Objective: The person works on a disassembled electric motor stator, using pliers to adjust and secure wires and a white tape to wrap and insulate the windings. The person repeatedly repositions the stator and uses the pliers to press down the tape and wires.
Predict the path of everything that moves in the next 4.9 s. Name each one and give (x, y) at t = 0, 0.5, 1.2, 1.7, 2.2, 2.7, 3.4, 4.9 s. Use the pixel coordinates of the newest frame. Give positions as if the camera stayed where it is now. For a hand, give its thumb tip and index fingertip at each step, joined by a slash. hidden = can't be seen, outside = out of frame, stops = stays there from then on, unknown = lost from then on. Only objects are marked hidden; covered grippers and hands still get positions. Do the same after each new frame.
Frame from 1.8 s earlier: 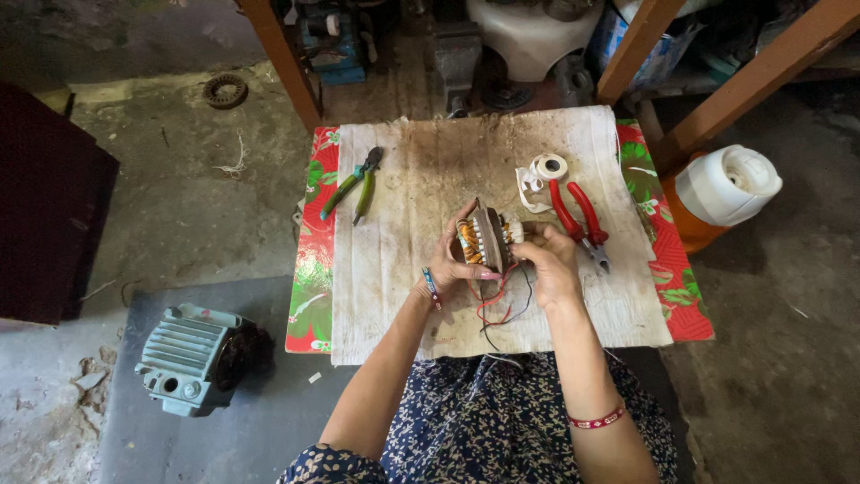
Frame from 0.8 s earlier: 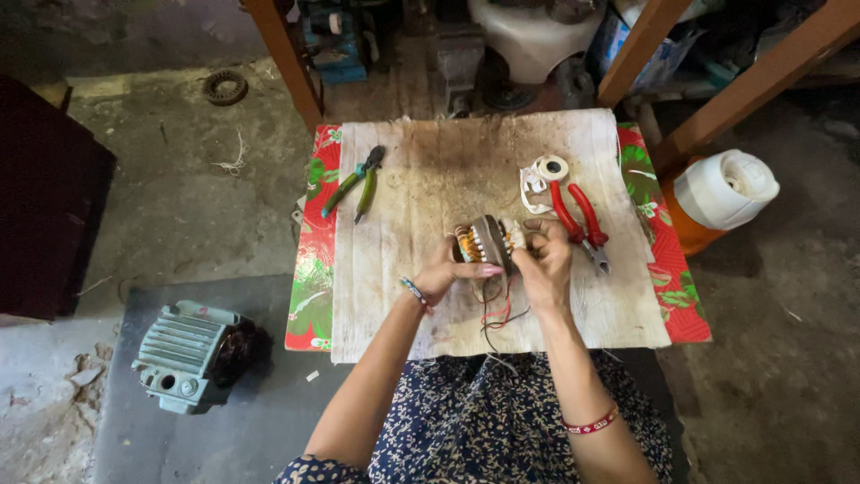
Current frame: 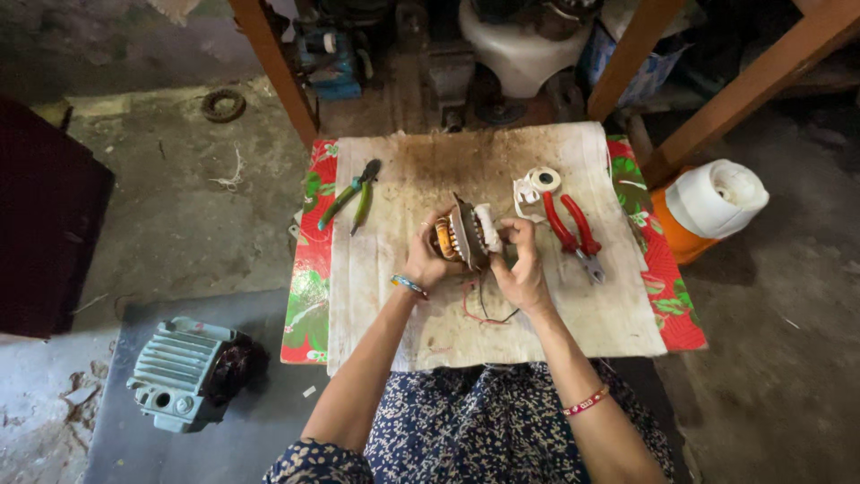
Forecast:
right hand: (495, 257)/(506, 225) (493, 253)/(494, 220) (503, 257)/(501, 225) (511, 244)/(507, 224) (507, 245)/(505, 224) (496, 245)/(495, 235) (492, 238)/(500, 238) (500, 247)/(504, 243)

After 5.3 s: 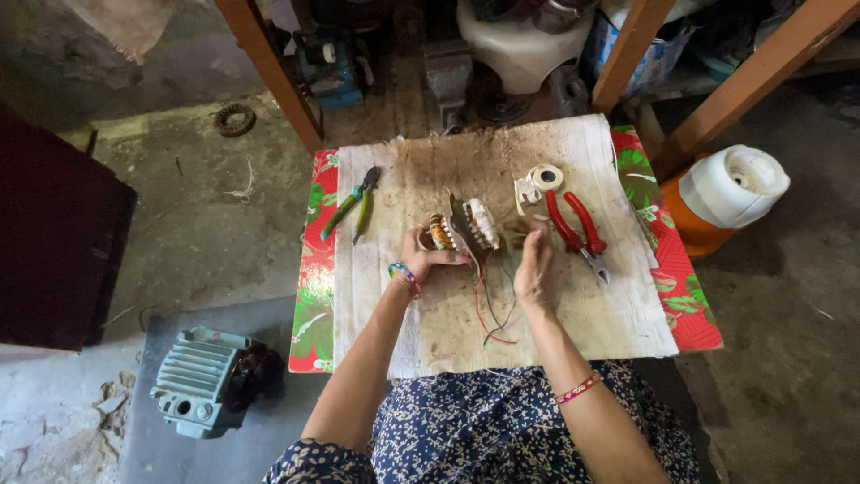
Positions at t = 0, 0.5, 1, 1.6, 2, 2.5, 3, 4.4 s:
right hand: (537, 229)/(520, 220) (491, 248)/(495, 226) (488, 247)/(495, 226) (486, 247)/(484, 232) (487, 252)/(482, 231) (490, 254)/(482, 236) (496, 256)/(494, 234) (523, 272)/(526, 264)

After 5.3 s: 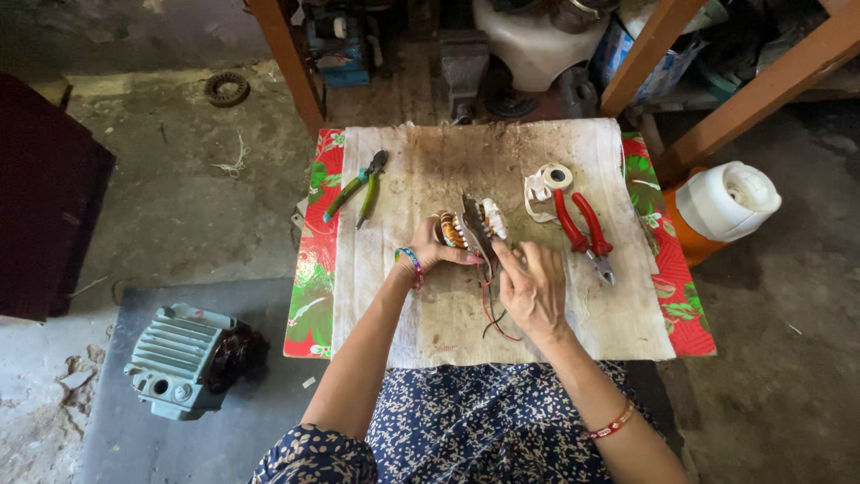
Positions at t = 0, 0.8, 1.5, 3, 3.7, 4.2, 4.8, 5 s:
right hand: (509, 267)/(497, 241) (502, 261)/(502, 253) (527, 266)/(524, 244) (515, 224)/(505, 218) (499, 216)/(503, 211) (495, 213)/(508, 207) (492, 225)/(494, 202) (492, 225)/(492, 203)

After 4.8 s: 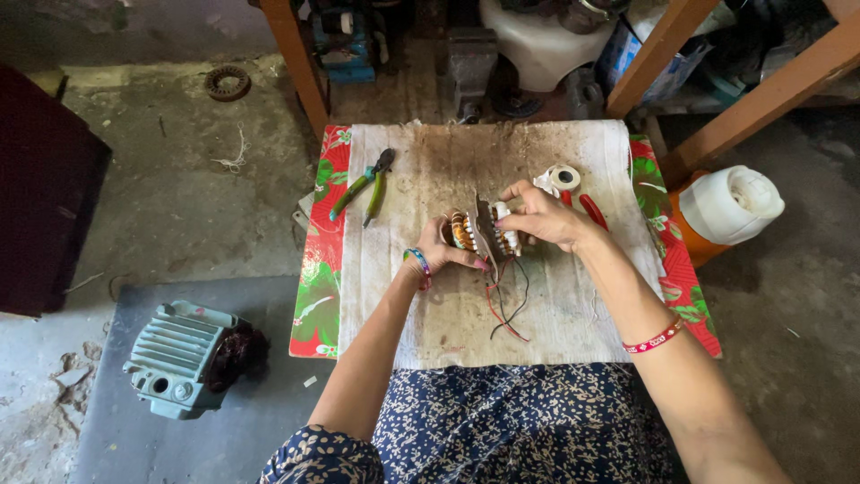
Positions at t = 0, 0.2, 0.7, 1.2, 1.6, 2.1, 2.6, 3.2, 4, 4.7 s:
motor stator with copper windings, white tape and lead wires: (482, 230) (483, 229) (483, 225) (474, 210) (486, 182) (490, 168) (499, 163) (492, 217) (445, 234) (445, 237)
left hand: (479, 263)/(474, 225) (479, 264)/(475, 226) (479, 255)/(476, 221) (466, 234)/(459, 203) (482, 230)/(475, 217) (516, 142)/(474, 119) (520, 188)/(485, 129) (518, 229)/(463, 175) (468, 230)/(417, 214) (460, 229)/(422, 220)
right hand: (499, 223)/(502, 199) (500, 223)/(498, 200) (521, 230)/(504, 180) (569, 244)/(580, 230) (519, 260)/(519, 222) (530, 253)/(534, 225) (550, 241)/(575, 215) (558, 236)/(578, 218) (528, 294)/(558, 263) (506, 249)/(507, 247)

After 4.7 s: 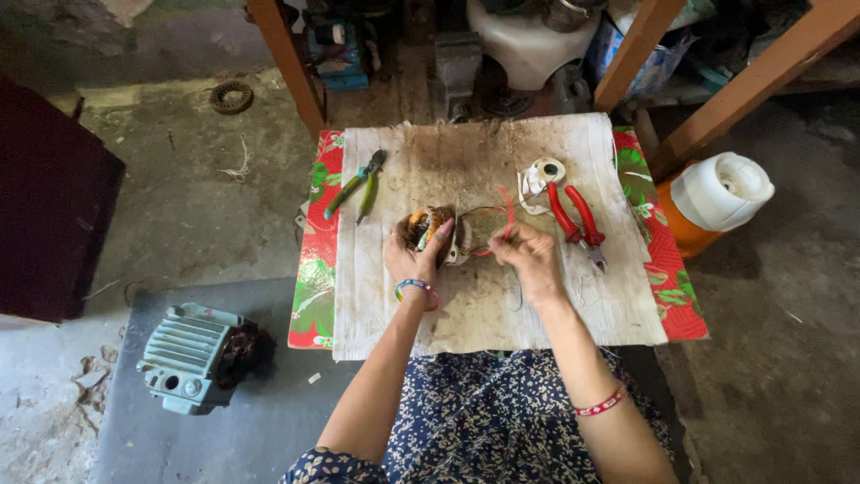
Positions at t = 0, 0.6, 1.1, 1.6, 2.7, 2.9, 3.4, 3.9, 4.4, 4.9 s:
motor stator with copper windings, white tape and lead wires: (433, 234) (429, 235) (430, 236) (463, 210) (444, 230) (443, 229) (444, 227) (444, 230) (437, 220) (437, 207)
left hand: (447, 225)/(411, 219) (443, 228)/(410, 221) (438, 224)/(410, 220) (441, 200)/(461, 193) (420, 204)/(445, 203) (410, 200)/(441, 198) (419, 204)/(442, 206) (417, 206)/(441, 205) (417, 201)/(448, 202) (410, 196)/(446, 198)
right hand: (491, 243)/(493, 241) (587, 219)/(584, 217) (476, 251)/(471, 247) (440, 242)/(429, 241) (450, 214)/(461, 209) (459, 205)/(467, 195) (499, 158)/(493, 161) (556, 152)/(553, 150) (508, 223)/(516, 222) (510, 224)/(520, 223)

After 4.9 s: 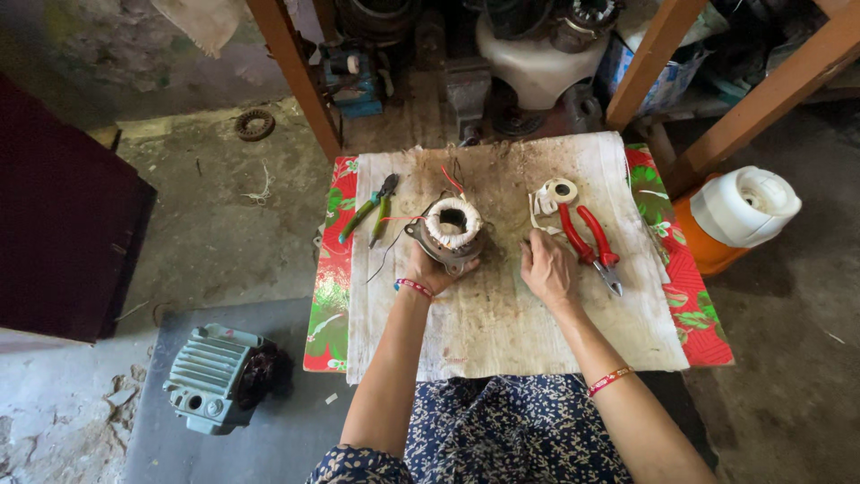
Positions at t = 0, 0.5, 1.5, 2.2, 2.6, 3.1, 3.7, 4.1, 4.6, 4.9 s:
left hand: (424, 219)/(459, 220) (427, 220)/(460, 218) (430, 214)/(467, 216) (426, 216)/(455, 214) (426, 218)/(453, 214) (434, 212)/(461, 212) (427, 222)/(454, 220) (429, 223)/(452, 220) (430, 225)/(463, 221) (447, 236)/(459, 221)
right hand: (523, 245)/(533, 244) (523, 244)/(532, 245) (491, 247)/(503, 226) (454, 244)/(453, 231) (452, 244)/(451, 239) (440, 248)/(449, 229) (448, 245)/(452, 239) (445, 246)/(449, 238) (445, 235)/(452, 241) (448, 243)/(460, 254)

